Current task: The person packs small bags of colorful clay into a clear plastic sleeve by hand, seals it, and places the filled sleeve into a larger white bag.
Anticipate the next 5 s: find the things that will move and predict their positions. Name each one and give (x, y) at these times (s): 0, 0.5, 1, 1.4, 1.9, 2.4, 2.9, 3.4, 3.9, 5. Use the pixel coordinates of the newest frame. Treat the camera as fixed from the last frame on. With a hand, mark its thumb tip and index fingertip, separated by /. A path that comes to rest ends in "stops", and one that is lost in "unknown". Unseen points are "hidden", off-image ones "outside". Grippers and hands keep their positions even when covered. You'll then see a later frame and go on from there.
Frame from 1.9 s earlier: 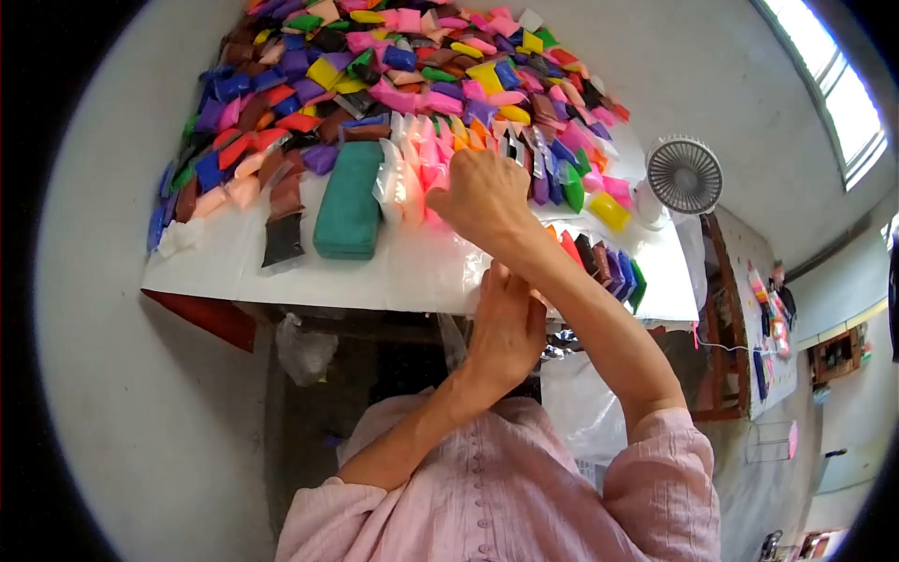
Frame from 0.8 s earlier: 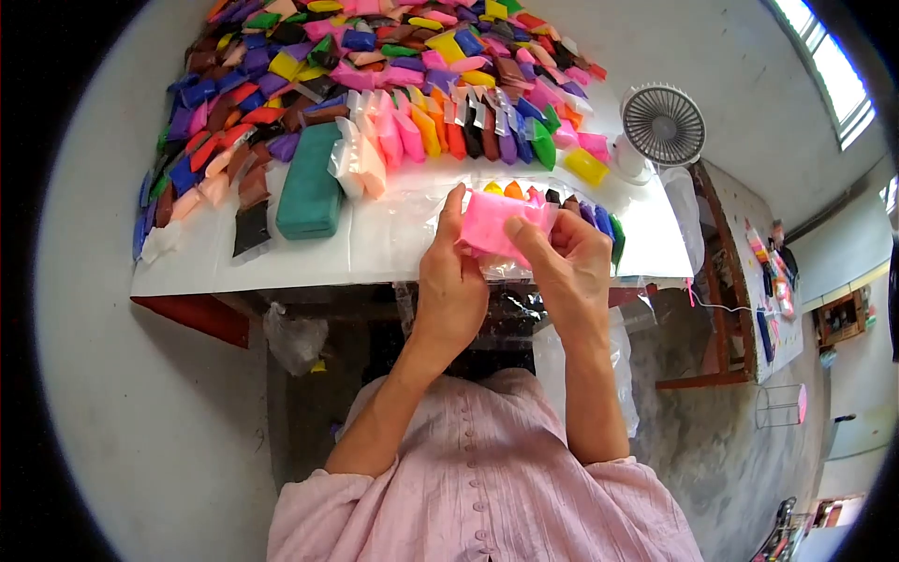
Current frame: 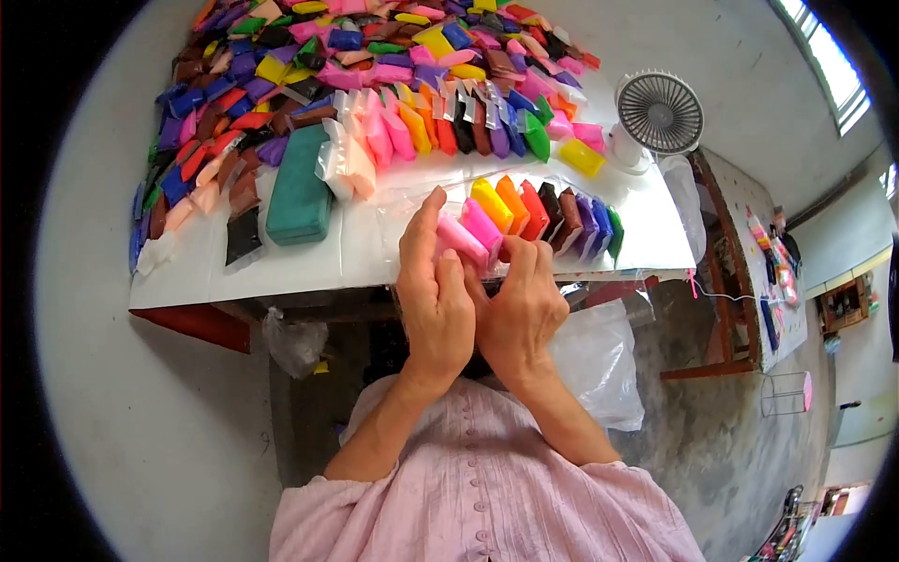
pair of pink clay bags: (471, 235) (460, 211) (461, 201) (463, 198) (464, 195) stops
pair of white and peach clay bags: (346, 163) (346, 163) (346, 163) (346, 163) (346, 163) (346, 163) (339, 148) (340, 148) (462, 202) (451, 219)
left hand: (445, 252)/(437, 195) (452, 248)/(446, 214) (446, 225)/(438, 203) (465, 216)/(442, 201) (457, 225)/(442, 188) (486, 246)/(465, 205) (483, 243)/(461, 218) (457, 231)/(450, 211) (429, 243)/(426, 196) (442, 242)/(419, 191)
right hand: (470, 257)/(506, 236) (461, 240)/(495, 233) (462, 253)/(485, 236) (471, 254)/(486, 240) (482, 244)/(492, 219) (352, 170)/(408, 170) (326, 170)/(357, 163) (337, 162)/(361, 149) (462, 193)/(465, 218) (455, 231)/(479, 201)

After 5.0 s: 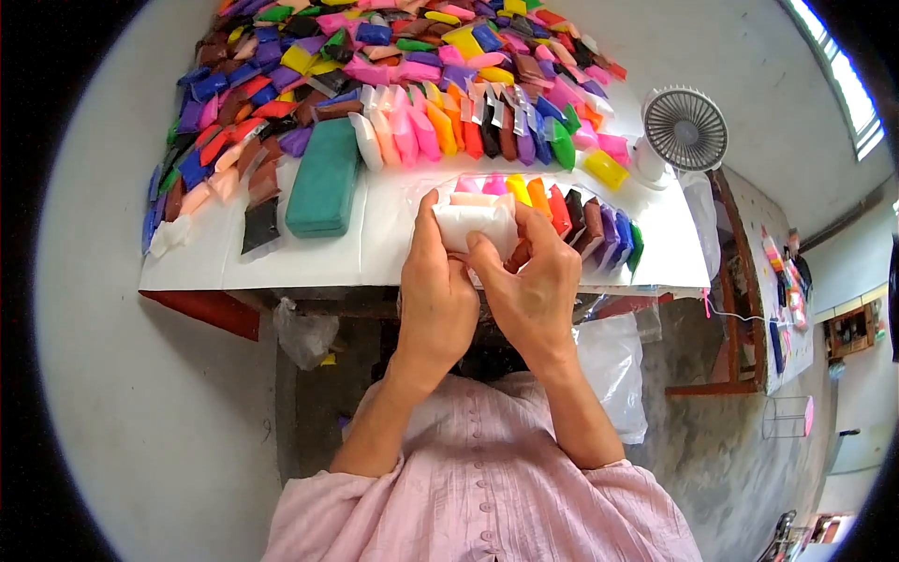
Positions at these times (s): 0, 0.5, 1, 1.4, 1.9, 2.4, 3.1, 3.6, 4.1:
pair of white and peach clay bags: (475, 223) (460, 231) (449, 226) (445, 221) (441, 204) (436, 198) hidden hidden hidden
clear plastic sleeve: (527, 275) (527, 275) (527, 278) (528, 277) (530, 270) (528, 269) (537, 269) (549, 261) (549, 259)
left hand: (465, 247)/(444, 194) (404, 258)/(366, 215) (426, 275)/(422, 281) (417, 272)/(426, 279) (414, 277)/(421, 292) (412, 275)/(428, 275) (555, 221)/(545, 138) (538, 251)/(560, 179) (564, 253)/(576, 178)
right hand: (479, 237)/(505, 208) (460, 253)/(491, 215) (439, 245)/(477, 242) (435, 243)/(474, 249) (438, 230)/(460, 245) (423, 230)/(452, 243) (611, 278)/(648, 201) (609, 271)/(646, 209) (595, 265)/(620, 199)

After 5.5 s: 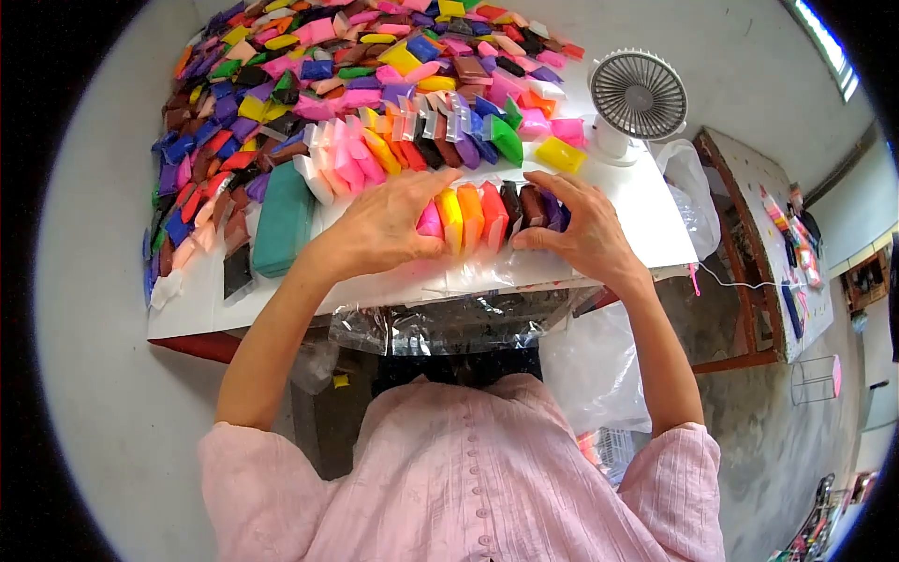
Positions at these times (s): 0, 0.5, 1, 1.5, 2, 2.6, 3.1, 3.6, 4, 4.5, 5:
pair of pink clay bags: (428, 219) (435, 223) (434, 219) (416, 220) (414, 220) (414, 221) (420, 244) stops
pair of white and peach clay bags: hidden hidden hidden (385, 226) (380, 224) (374, 224) (385, 244) stops
clear plastic sleeve: (461, 264) (462, 264) (459, 263) (449, 263) (447, 263) (445, 263) (457, 263) (467, 271) (472, 274) stops
left hand: (436, 250)/(453, 168) (452, 257)/(461, 168) (450, 248)/(457, 172) (404, 261)/(411, 173) (392, 260)/(409, 171) (388, 265)/(382, 176) (466, 247)/(471, 152) (494, 235)/(505, 156) (496, 241)/(509, 164) (502, 241)/(510, 166) (506, 240)/(511, 170)
right hand: (516, 243)/(536, 177) (523, 259)/(530, 169) (490, 241)/(500, 170) (487, 247)/(480, 165) (484, 246)/(476, 166) (484, 249)/(478, 166) (529, 251)/(520, 161) (558, 272)/(559, 169) (562, 248)/(577, 175) (546, 248)/(575, 180) (551, 249)/(574, 181)

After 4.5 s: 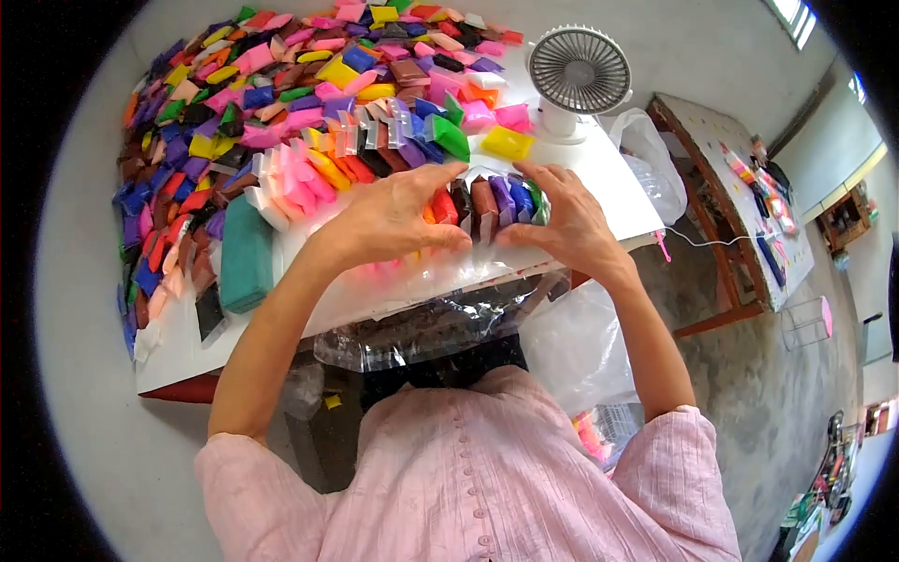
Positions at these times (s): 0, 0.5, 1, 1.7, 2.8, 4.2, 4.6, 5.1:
clear plastic sleeve: (435, 278) (435, 279) (433, 282) (415, 285) (414, 250) (417, 236) stops
left hand: (457, 239)/(455, 163) (460, 237)/(456, 166) (461, 238)/(467, 173) (445, 243)/(449, 182) (410, 227)/(407, 208) (373, 215)/(350, 216) (380, 221)/(341, 213) (380, 221)/(357, 220)
right hand: (503, 239)/(523, 165) (508, 238)/(522, 167) (506, 291)/(536, 200) (483, 277)/(476, 256) (464, 217)/(467, 212) (433, 201)/(467, 183) (418, 207)/(464, 182) (454, 187)/(490, 172)

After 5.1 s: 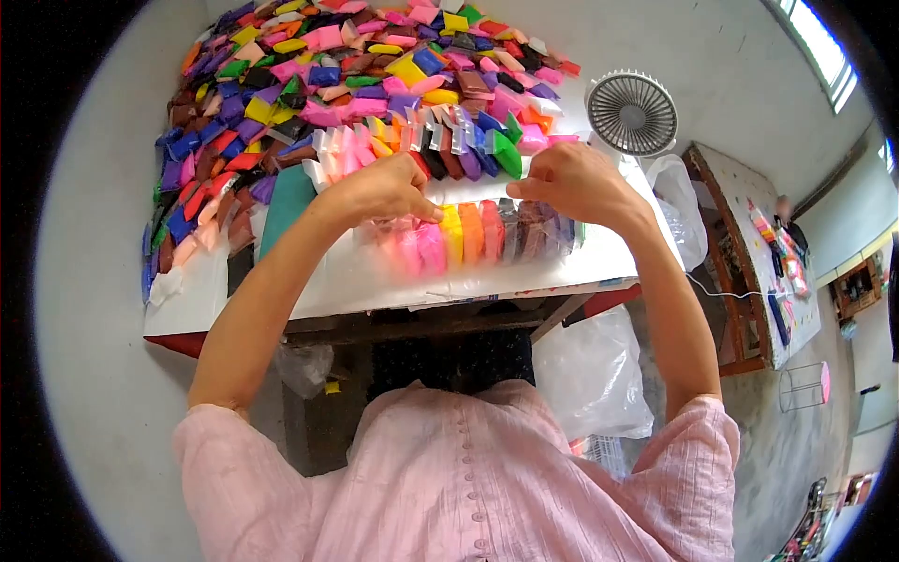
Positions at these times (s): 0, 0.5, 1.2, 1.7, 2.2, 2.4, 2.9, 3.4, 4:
clear plastic sleeve: (469, 233) (470, 234) (477, 237) (477, 234) (473, 234) (474, 234) (483, 231) stops
left hand: (434, 218)/(412, 214) (441, 190)/(415, 198) (530, 208)/(519, 205) (526, 199)/(514, 201) (523, 199)/(510, 188) (523, 202)/(512, 193) (517, 198)/(513, 192) (516, 198)/(512, 194) (492, 182)/(508, 176)
right hand: (511, 201)/(543, 194) (533, 211)/(533, 208) (569, 216)/(570, 212) (563, 198)/(566, 197) (562, 199)/(570, 178) (566, 198)/(574, 181) (610, 186)/(601, 189) (602, 198)/(595, 217) (627, 203)/(635, 197)

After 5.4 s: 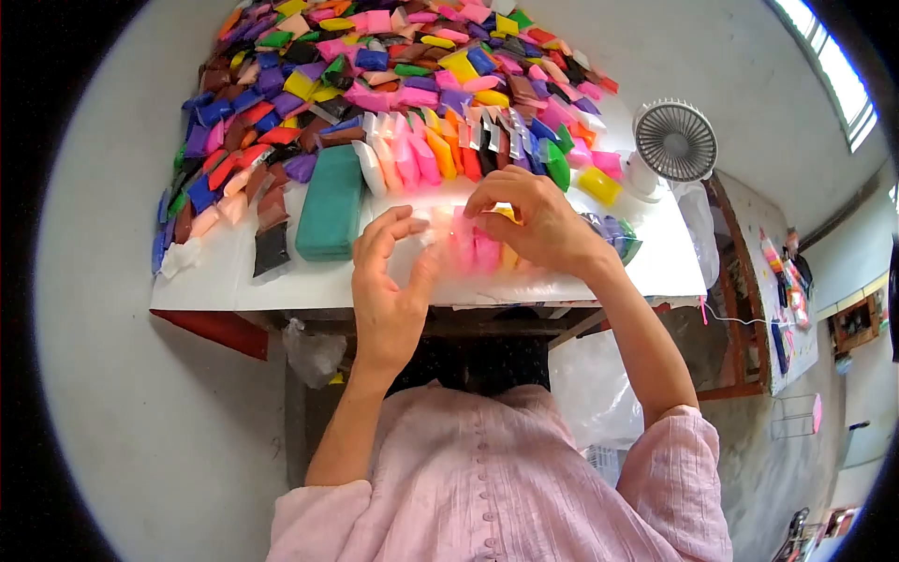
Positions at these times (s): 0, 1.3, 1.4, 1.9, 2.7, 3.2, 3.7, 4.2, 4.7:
clear plastic sleeve: (520, 242) (517, 239) (521, 238) (535, 240) (542, 238) (533, 235) (551, 236) (547, 237) (544, 238)
left hand: (433, 249)/(419, 223) (391, 213)/(384, 212) (394, 200)/(387, 184) (455, 242)/(450, 224) (446, 240)/(457, 203) (454, 250)/(462, 223) (449, 244)/(455, 218) (425, 252)/(428, 228) (408, 251)/(410, 230)
right hand: (485, 222)/(477, 210) (477, 249)/(464, 224) (474, 251)/(468, 227) (502, 251)/(496, 232) (522, 251)/(522, 217) (526, 252)/(543, 236) (540, 256)/(564, 232) (473, 263)/(482, 235) (470, 256)/(480, 238)

